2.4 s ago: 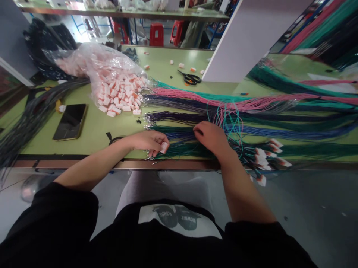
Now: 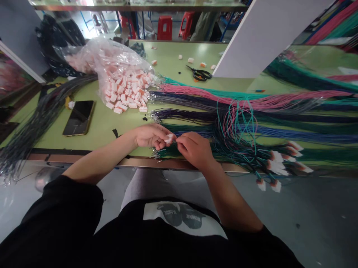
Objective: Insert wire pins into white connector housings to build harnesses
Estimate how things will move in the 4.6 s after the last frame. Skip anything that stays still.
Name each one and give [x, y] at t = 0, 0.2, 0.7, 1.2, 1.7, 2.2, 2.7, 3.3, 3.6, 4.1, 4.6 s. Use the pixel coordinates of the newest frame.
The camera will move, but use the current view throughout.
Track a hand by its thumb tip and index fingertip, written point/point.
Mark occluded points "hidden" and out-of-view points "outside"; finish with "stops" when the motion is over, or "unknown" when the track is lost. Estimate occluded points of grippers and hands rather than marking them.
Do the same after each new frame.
white connector housing: [169, 139] [169, 139] [171, 137] [172, 138] [171, 142] [171, 135] [170, 132] stops
dark purple wire: hidden hidden hidden hidden hidden [190, 111] [173, 127] [178, 128] [178, 129] [178, 129] [176, 131]
left hand: [171, 141]/[172, 141] [171, 141]/[172, 141] [172, 142]/[174, 141] [173, 141]/[175, 140] [173, 145]/[175, 142] [172, 139]/[175, 134] [173, 136]/[174, 131] [172, 135]/[176, 127] [172, 135]/[176, 127] [171, 134]/[177, 126] [172, 136]/[178, 130]
right hand: [179, 141]/[174, 145] [178, 141]/[173, 146] [179, 140]/[177, 145] [177, 140]/[175, 144] [178, 143]/[175, 147] [192, 111]/[190, 112] [174, 127]/[170, 129] [183, 129]/[180, 131] [184, 129]/[182, 132] [184, 129]/[183, 134] [179, 132]/[179, 137]

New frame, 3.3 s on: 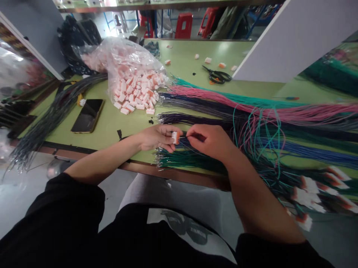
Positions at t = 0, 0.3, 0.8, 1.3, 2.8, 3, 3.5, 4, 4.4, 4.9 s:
white connector housing: [176, 138] [176, 138] [175, 138] [176, 139] [173, 132] [172, 130] stops
gray wire: hidden hidden hidden hidden [182, 106] [173, 121] [181, 129] stops
left hand: [177, 143]/[183, 135] [177, 143]/[183, 134] [176, 142]/[184, 133] [177, 144]/[184, 137] [178, 138]/[180, 130] [177, 136]/[176, 129] stops
right hand: [191, 137]/[187, 140] [191, 138]/[189, 141] [191, 137]/[190, 142] [186, 140]/[185, 145] [186, 107]/[182, 107] [177, 120]/[173, 122] [185, 128]/[184, 132] stops

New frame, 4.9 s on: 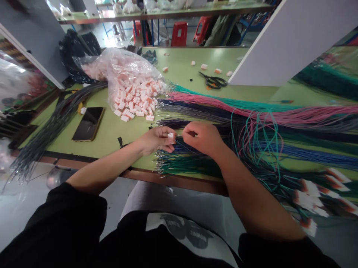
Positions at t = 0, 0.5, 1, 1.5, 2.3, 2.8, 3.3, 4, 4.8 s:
dark navy wire: hidden hidden hidden hidden hidden [172, 109] [171, 102] [212, 96] [208, 107]
right hand: [185, 135]/[184, 139] [183, 136]/[183, 141] [179, 138]/[178, 142] [177, 139]/[176, 143] [176, 114]/[175, 116] [177, 112]/[177, 115] [175, 105]/[174, 108] [216, 96]/[213, 97] [214, 105]/[214, 111]

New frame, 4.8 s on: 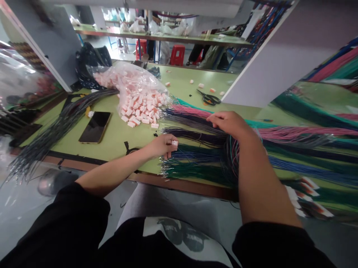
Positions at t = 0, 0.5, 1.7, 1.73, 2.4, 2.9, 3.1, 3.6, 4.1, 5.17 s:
dark navy wire: [207, 121] [181, 135] [184, 144] [184, 144] [183, 143] [183, 143] [185, 142] [182, 143] [183, 143] hidden
left hand: [176, 149]/[177, 145] [178, 147]/[179, 143] [179, 148]/[179, 143] [179, 148]/[179, 143] [179, 147]/[179, 142] [180, 147]/[181, 142] [179, 146]/[180, 142] [182, 147]/[182, 145] stops
right hand: [212, 119]/[212, 124] [183, 139]/[180, 134] [189, 143]/[187, 146] [189, 143]/[188, 146] [189, 143]/[188, 147] [189, 143]/[188, 147] [190, 141]/[190, 146] [187, 143]/[186, 148] [184, 144]/[185, 146] unknown

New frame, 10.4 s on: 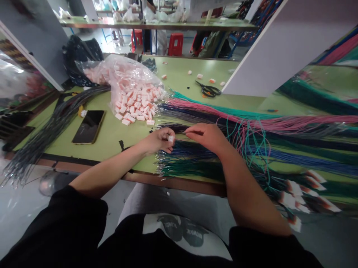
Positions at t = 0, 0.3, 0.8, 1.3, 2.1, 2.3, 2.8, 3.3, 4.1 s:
white connector housing: [171, 139] [171, 138] [171, 138] [172, 139] [178, 132] [208, 131] [306, 172] [297, 161] [279, 145]
teal wire: [184, 132] [181, 136] [179, 137] [178, 138] hidden hidden hidden hidden hidden
left hand: [175, 145]/[172, 139] [174, 143]/[172, 138] [174, 143]/[173, 138] [175, 143]/[174, 138] [177, 135]/[176, 124] [176, 139]/[176, 132] [174, 141]/[175, 140] [246, 175]/[254, 150] [262, 150]/[257, 143]
right hand: [187, 134]/[183, 135] [183, 138]/[181, 140] [184, 138]/[182, 142] [180, 137]/[178, 141] [181, 136]/[177, 124] [210, 137]/[206, 123] [286, 174]/[309, 171] [276, 166]/[280, 154] [267, 147]/[270, 150]

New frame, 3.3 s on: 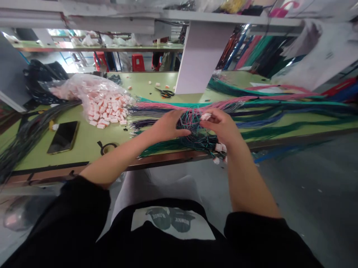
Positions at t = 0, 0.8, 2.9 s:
black tape roll: [109, 150] [109, 150] [179, 122]
left hand: [186, 132]/[187, 117] [196, 119]/[194, 117] unknown
right hand: [199, 123]/[200, 116] [198, 117]/[201, 119] [178, 126]/[174, 123]

